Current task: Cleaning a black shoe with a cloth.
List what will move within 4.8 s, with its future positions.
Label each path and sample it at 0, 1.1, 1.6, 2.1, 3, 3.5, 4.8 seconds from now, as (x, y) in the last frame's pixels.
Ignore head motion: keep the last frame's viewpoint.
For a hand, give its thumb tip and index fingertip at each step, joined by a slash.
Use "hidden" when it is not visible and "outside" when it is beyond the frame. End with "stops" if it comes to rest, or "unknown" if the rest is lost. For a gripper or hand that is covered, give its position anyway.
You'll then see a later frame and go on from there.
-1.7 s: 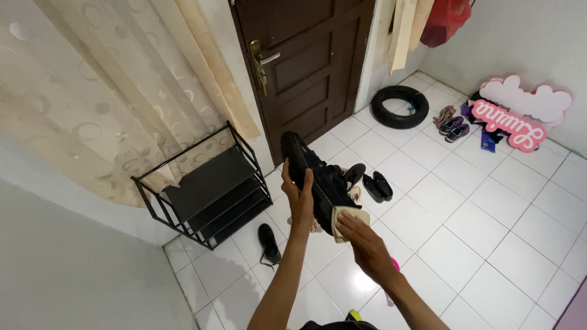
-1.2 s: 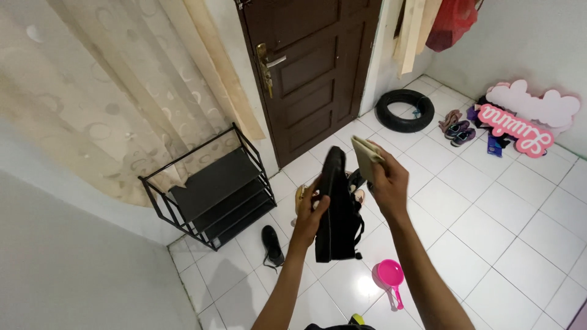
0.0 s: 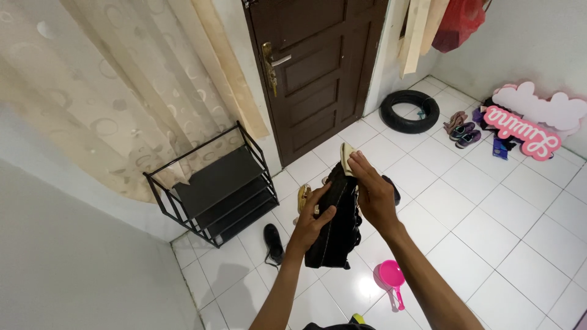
black leather boot: (338, 220) (318, 190) (321, 194) (316, 189) (319, 196) (315, 194) (329, 212)
folded cream cloth: (347, 159) (336, 217) (336, 198) (350, 222) (334, 190) (339, 217) (343, 172)
left hand: (334, 207)/(329, 183) (301, 177)/(292, 168) (318, 178)/(297, 170) (286, 169)/(281, 165) (310, 179)/(308, 175) (300, 181)/(300, 180) (314, 199)/(311, 190)
right hand: (359, 173)/(346, 160) (336, 236)/(319, 227) (348, 213)/(340, 196) (367, 233)/(355, 226) (340, 206)/(334, 187) (351, 228)/(333, 208) (352, 182)/(346, 163)

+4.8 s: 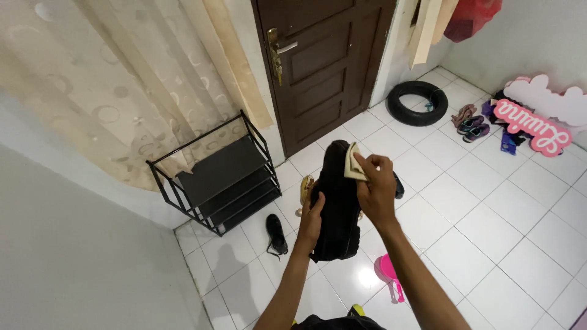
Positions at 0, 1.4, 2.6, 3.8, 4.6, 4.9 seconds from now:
black leather boot: (338, 204) (326, 182) (336, 191) (334, 188) (333, 193) (326, 183)
folded cream cloth: (353, 163) (362, 184) (362, 175) (347, 199) (337, 175) (334, 229)
left hand: (323, 190)/(319, 181) (306, 169)/(304, 162) (311, 187)/(314, 177) (317, 184)/(312, 175) (323, 179)/(311, 170) (312, 179)/(302, 170)
right hand: (362, 173)/(356, 154) (366, 188)/(361, 177) (367, 190)/(360, 168) (356, 211)/(347, 192) (348, 187)/(336, 171) (343, 237)/(330, 220)

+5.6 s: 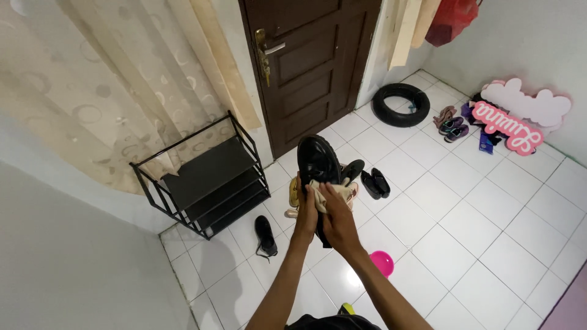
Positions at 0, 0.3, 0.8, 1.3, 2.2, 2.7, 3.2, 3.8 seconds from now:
black leather boot: (319, 174) (319, 187) (319, 174) (324, 187) (314, 178) (311, 174) (302, 173) (299, 168)
folded cream cloth: (328, 193) (344, 194) (324, 181) (366, 163) (327, 231) (325, 182) (323, 217) (326, 197)
left hand: (306, 179)/(298, 172) (303, 181)/(297, 171) (306, 178)/(300, 167) (309, 183)/(304, 167) (291, 173)/(290, 161) (315, 167)/(302, 162) (293, 166)/(293, 168) (296, 159)/(283, 170)
right hand: (324, 210)/(316, 188) (356, 198)/(351, 197) (331, 198)/(319, 175) (369, 164)/(365, 159) (333, 240)/(324, 221) (329, 194)/(324, 174) (326, 230)/(316, 211) (333, 213)/(320, 198)

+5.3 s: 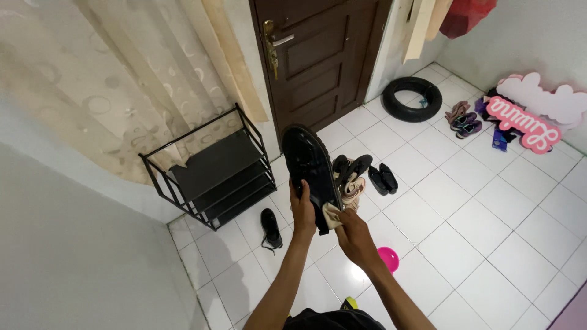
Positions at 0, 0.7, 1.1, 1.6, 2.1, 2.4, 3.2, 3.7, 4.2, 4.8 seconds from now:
black leather boot: (311, 175) (318, 173) (323, 176) (317, 171) (326, 178) (318, 168) (339, 193) (344, 188) (330, 210) (332, 210)
folded cream cloth: (332, 215) (332, 218) (373, 163) (330, 205) (352, 176) (333, 212) (351, 154) (360, 207) (360, 219) (344, 187)
left hand: (302, 177)/(296, 169) (307, 177)/(304, 166) (312, 175)/(311, 167) (307, 177)/(304, 166) (313, 175)/(309, 167) (308, 167)/(302, 167) (327, 186)/(323, 179) (304, 189)/(319, 174) (306, 187)/(305, 175) (313, 195)/(310, 183)
right hand: (337, 225)/(329, 215) (337, 224)/(329, 210) (376, 167)/(375, 151) (334, 219)/(329, 202) (356, 188)/(352, 173) (333, 229)/(320, 207) (359, 169)/(353, 146) (364, 220)/(363, 199) (369, 220)/(360, 213) (346, 197)/(339, 199)

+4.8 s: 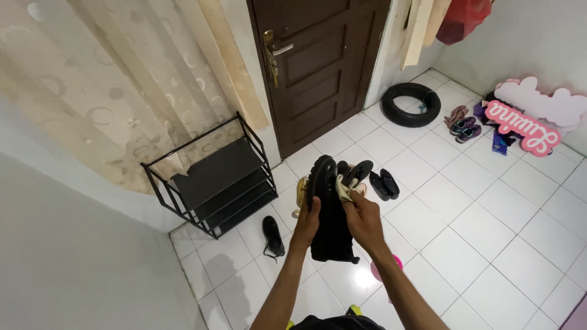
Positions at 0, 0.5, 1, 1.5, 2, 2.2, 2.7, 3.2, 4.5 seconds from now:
black leather boot: (331, 213) (340, 220) (336, 215) (340, 213) (338, 215) (339, 216) (319, 196) (330, 210) (330, 210)
folded cream cloth: (343, 189) (346, 165) (362, 189) (353, 173) (354, 175) (338, 166) (341, 219) (332, 187) (344, 213)
left hand: (312, 198)/(309, 187) (325, 195)/(326, 177) (323, 193)/(321, 177) (334, 202)/(326, 177) (326, 190)/(321, 174) (325, 183)/(322, 167) (302, 171)/(299, 160) (319, 172)/(312, 166) (319, 174)/(310, 169)
right hand: (345, 199)/(338, 202) (353, 180)/(346, 155) (373, 188)/(369, 179) (360, 180)/(349, 170) (364, 178)/(354, 170) (348, 176)/(336, 163) (346, 239)/(328, 233) (340, 202)/(326, 187) (356, 218)/(343, 209)

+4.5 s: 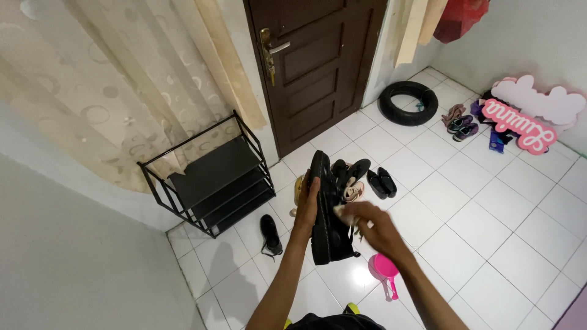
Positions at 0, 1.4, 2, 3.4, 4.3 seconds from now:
black leather boot: (328, 211) (328, 215) (315, 192) (316, 194) (340, 219)
folded cream cloth: (342, 214) (337, 198) (339, 206) (362, 220) (342, 169)
left hand: (317, 175)/(308, 169) (320, 175)/(312, 169) (302, 171)/(294, 164) (301, 178)/(281, 173) (318, 172)/(322, 175)
right hand: (354, 219)/(341, 210) (338, 212)/(327, 196) (329, 230)/(320, 207) (371, 234)/(365, 214) (352, 178)/(343, 161)

